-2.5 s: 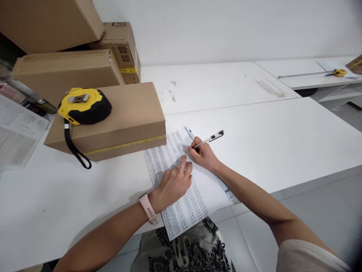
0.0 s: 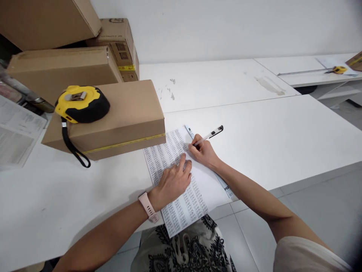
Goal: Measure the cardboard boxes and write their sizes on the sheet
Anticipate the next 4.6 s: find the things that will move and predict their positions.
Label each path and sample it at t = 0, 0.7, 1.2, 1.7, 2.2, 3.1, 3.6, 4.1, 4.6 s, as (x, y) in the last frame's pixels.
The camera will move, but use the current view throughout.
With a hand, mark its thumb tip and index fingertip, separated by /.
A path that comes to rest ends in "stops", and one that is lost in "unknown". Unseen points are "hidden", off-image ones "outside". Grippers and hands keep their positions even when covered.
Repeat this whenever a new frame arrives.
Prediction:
black and white pen: (208, 137) (208, 136) (207, 136) (209, 136) (207, 146) (204, 160) hidden hidden hidden
yellow and black tape measure: (83, 104) (83, 104) (83, 104) (83, 104) (83, 104) (81, 105) (45, 120) (119, 244) outside
oblong cardboard box with yellow tape: (111, 119) (111, 119) (111, 119) (111, 119) (111, 119) (111, 119) (122, 126) (179, 166) (170, 161)
left hand: (189, 173)/(189, 162) (189, 173)/(189, 161) (189, 173)/(189, 161) (189, 173)/(189, 162) (180, 164)/(182, 156) (102, 112)/(60, 95) (68, 128)/(21, 113) outside/(93, 213) unknown
right hand: (190, 147)/(194, 147) (190, 146)/(195, 146) (191, 146)/(195, 146) (190, 146)/(196, 146) (203, 135)/(196, 132) (196, 134)/(192, 121) (160, 122)/(161, 107) (247, 194)/(240, 156) unknown

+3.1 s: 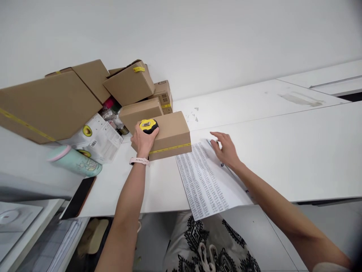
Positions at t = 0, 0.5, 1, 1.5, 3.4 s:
yellow and black tape measure: (149, 126) (141, 131) (170, 176) (197, 243) hidden
oblong cardboard box with yellow tape: (165, 135) (167, 135) (201, 160) (193, 160) (193, 160)
left hand: (158, 129)/(142, 122) (149, 133)/(134, 129) (182, 194)/(162, 160) (194, 251)/(192, 204) unknown
right hand: (213, 140)/(210, 132) (187, 129)/(188, 124) (241, 168)/(240, 149) (232, 211)/(222, 213) (216, 139)/(208, 137)

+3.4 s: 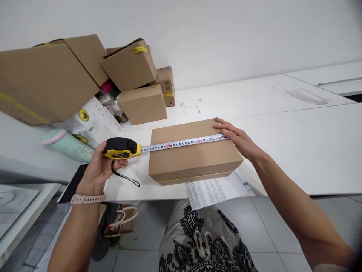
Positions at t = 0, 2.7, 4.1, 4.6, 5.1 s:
yellow and black tape measure: hidden (183, 259) (213, 246) (223, 252) (229, 262)
right hand: (222, 130)/(213, 128) (229, 89)/(217, 97) (193, 107)/(190, 111) (189, 119)/(192, 122) (189, 119)/(192, 122)

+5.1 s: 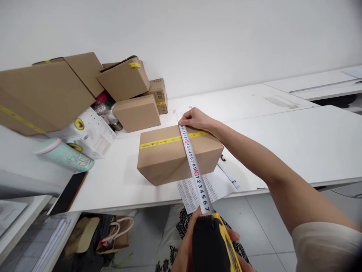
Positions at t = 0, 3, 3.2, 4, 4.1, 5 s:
black and white pen: (222, 156) (222, 156) (222, 156) (222, 156) (220, 151) (219, 144)
yellow and black tape measure: (214, 245) hidden (118, 159) (141, 120) (149, 118) (150, 121)
oblong cardboard box with yellow tape: (179, 153) (169, 139) (156, 124) (163, 129) stops
right hand: (179, 124)/(182, 127) (207, 130)/(197, 123) (195, 124)/(191, 110) (213, 137)/(221, 138) (212, 141)/(218, 140) (206, 137)/(201, 144)

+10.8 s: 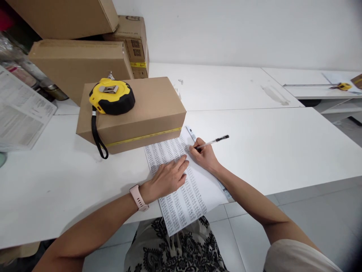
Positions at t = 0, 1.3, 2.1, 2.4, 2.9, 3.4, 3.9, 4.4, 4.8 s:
black and white pen: (210, 143) (212, 142) (211, 141) (219, 141) (214, 140) stops
right hand: (189, 148)/(196, 151) (191, 147)/(197, 151) (191, 148)/(197, 151) (195, 141)/(199, 144) (192, 144)/(196, 148) stops

